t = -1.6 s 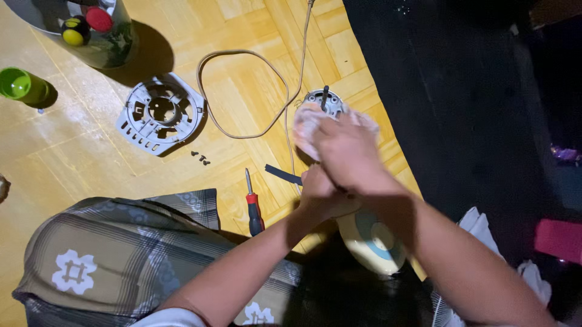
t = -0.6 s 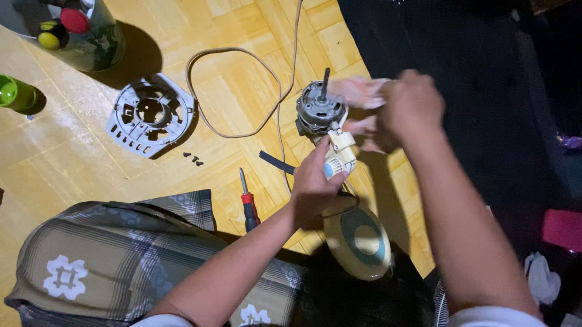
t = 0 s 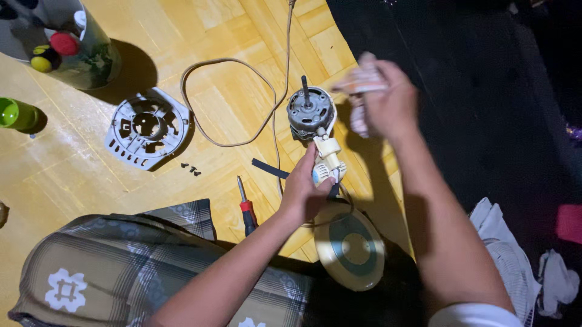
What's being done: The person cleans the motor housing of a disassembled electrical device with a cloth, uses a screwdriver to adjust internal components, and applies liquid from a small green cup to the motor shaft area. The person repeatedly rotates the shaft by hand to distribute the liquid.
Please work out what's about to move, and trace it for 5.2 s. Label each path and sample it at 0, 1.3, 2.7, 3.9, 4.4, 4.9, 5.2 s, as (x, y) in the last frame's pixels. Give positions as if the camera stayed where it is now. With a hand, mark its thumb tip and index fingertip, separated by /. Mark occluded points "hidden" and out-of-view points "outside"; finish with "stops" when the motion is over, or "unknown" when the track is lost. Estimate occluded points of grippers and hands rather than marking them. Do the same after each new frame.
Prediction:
fan motor on cream plastic stand: (329, 159) (327, 160) (280, 142) (276, 133) (284, 151) stops
pink checkered cloth: (364, 93) (336, 110) (374, 159) (365, 134) (281, 73) (276, 79) (268, 81)
left hand: (332, 181)/(312, 140) (334, 172)/(313, 143) (268, 127)/(284, 112) (270, 132)/(282, 131) (278, 154)/(294, 130) (289, 154)/(292, 135) (292, 152)/(294, 135)
right hand: (366, 81)/(367, 76) (352, 134)/(343, 107) (365, 155)/(371, 136) (339, 144)/(349, 123) (306, 108)/(305, 100) (290, 86)/(308, 61) (281, 91)/(301, 71)

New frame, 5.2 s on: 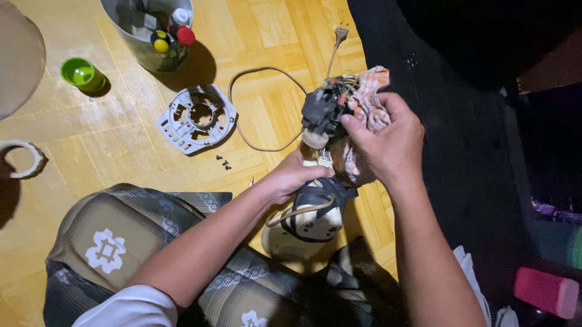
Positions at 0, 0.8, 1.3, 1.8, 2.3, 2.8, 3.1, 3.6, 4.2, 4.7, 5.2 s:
fan motor on cream plastic stand: (318, 171) (316, 167) (316, 163) (321, 166) (327, 171) (326, 179) (327, 183) (332, 188) (328, 191) (327, 189) (331, 185)
pink checkered cloth: (366, 114) (389, 174) (364, 167) (366, 160) (370, 168) (384, 206) stops
left hand: (331, 173)/(330, 157) (327, 165)/(317, 144) (326, 167)/(323, 147) (322, 169)/(329, 159) (324, 181)/(335, 152) (322, 194)/(334, 174) (321, 199)/(332, 181) (327, 203)/(338, 186) (327, 206)/(332, 180) (331, 201)/(340, 170) (343, 194)/(343, 173)
right hand: (347, 118)/(367, 105) (387, 157)/(393, 159) (371, 145)/(376, 136) (378, 158)/(377, 147) (381, 166)/(385, 158) (425, 111)/(414, 110) (418, 118)/(412, 124) (423, 119)/(419, 134) (425, 120)/(419, 144) (420, 122)/(412, 140) (414, 122)/(406, 114)

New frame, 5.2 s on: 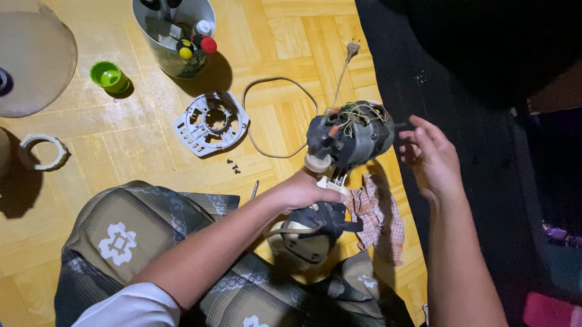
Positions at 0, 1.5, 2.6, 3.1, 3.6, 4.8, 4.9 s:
fan motor on cream plastic stand: (331, 189) (323, 192) (333, 193) (348, 185) (351, 179) stops
long black and red screwdriver: (206, 45) (206, 45) (206, 45) hidden hidden (227, 45) (244, 35)
left hand: (342, 199)/(344, 178) (314, 183)/(312, 180) (314, 186)/(312, 183) (253, 149)/(252, 147) (226, 159)/(220, 158) (217, 92)/(214, 81) (223, 97)/(219, 88)
right hand: (417, 131)/(409, 122) (362, 213)/(350, 186) (367, 198)/(357, 189) (377, 186)/(370, 182) (285, 202)/(295, 204) (231, 60)/(230, 28) (254, 44)/(260, 17)

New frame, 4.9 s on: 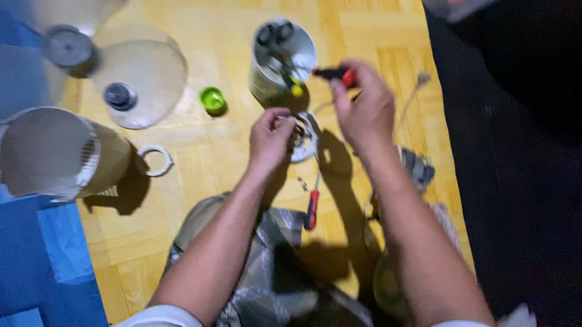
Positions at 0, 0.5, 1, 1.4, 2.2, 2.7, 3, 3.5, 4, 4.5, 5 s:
fan motor on cream plastic stand: (400, 200) (400, 200) (401, 215) (395, 217) (380, 219) (372, 213) (374, 215) stops
long black and red screwdriver: (323, 73) (510, 209) (462, 219) (467, 228) (514, 256) (516, 229) (514, 228) (511, 227) (510, 234) stops
left hand: (292, 120)/(289, 112) (345, 183)/(335, 176) (384, 191)/(362, 189) (377, 193)/(370, 192) (365, 197)/(373, 205) (369, 192)/(366, 187) (372, 194)/(367, 187) (371, 194)/(367, 187) (370, 195)/(366, 190) (372, 198)/(364, 192) (372, 199)/(362, 194)
right hand: (334, 81)/(344, 61) (558, 230)/(555, 226) (500, 237)/(496, 231) (507, 243)/(501, 237) (579, 296)/outside (573, 251)/outside (573, 249)/(580, 244) (565, 245)/(575, 243) (570, 244)/(567, 249) (557, 246)/(570, 251) (566, 249)/(559, 242)

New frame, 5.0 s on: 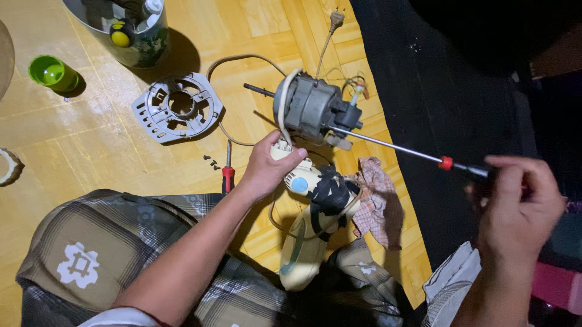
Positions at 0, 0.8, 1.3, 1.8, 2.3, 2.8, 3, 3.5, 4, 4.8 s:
fan motor on cream plastic stand: (303, 175) (303, 177) (295, 182) (287, 188) (286, 189) (289, 175) (291, 170) (294, 169) (307, 155) (366, 168)
long black and red screwdriver: (446, 163) (449, 170) (462, 156) (394, 136) (389, 120) (377, 96) (224, 30) outside hidden hidden
left hand: (304, 152)/(294, 149) (305, 154)/(295, 149) (299, 161)/(302, 146) (288, 160)/(302, 152) (290, 158)/(300, 161) (290, 153)/(295, 137) (288, 147)/(289, 138) (276, 150)/(274, 143) (312, 127)/(300, 117) (391, 150)/(360, 136)
right hand: (501, 169)/(494, 162) (494, 193)/(509, 180) (454, 187)/(448, 169) (341, 159)/(359, 149) (335, 147)/(353, 136) (399, 136)/(407, 100) (294, 56)/(305, 27) outside (492, 78)/(489, 71) (343, 198)/(372, 160)

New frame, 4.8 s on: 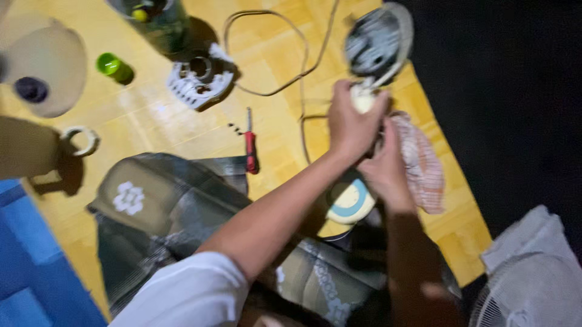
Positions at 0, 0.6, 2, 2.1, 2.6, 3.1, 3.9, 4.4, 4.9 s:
fan motor on cream plastic stand: (366, 116) (349, 119) (338, 126) (341, 126) (338, 133) (331, 128) (355, 135) (359, 142) (345, 143)
small green cup: (113, 67) (113, 67) (113, 67) (113, 67) (131, 68) (199, 84) (278, 110) (313, 117) (320, 125)
left hand: (387, 92)/(355, 84) (358, 121)/(333, 97) (243, 108)/(243, 109) (193, 88)/(189, 88) (147, 72)/(118, 67) (209, 104)/(189, 79) (284, 128)/(278, 104) (317, 137)/(315, 104) (326, 144)/(317, 111)
right hand: (342, 148)/(375, 110) (338, 134)/(343, 116) (328, 126)/(337, 114) (330, 126)/(339, 114) (329, 132)/(341, 114) (319, 129)/(335, 107) (347, 123)/(349, 115) (349, 128)/(352, 121) (323, 152)/(336, 115)

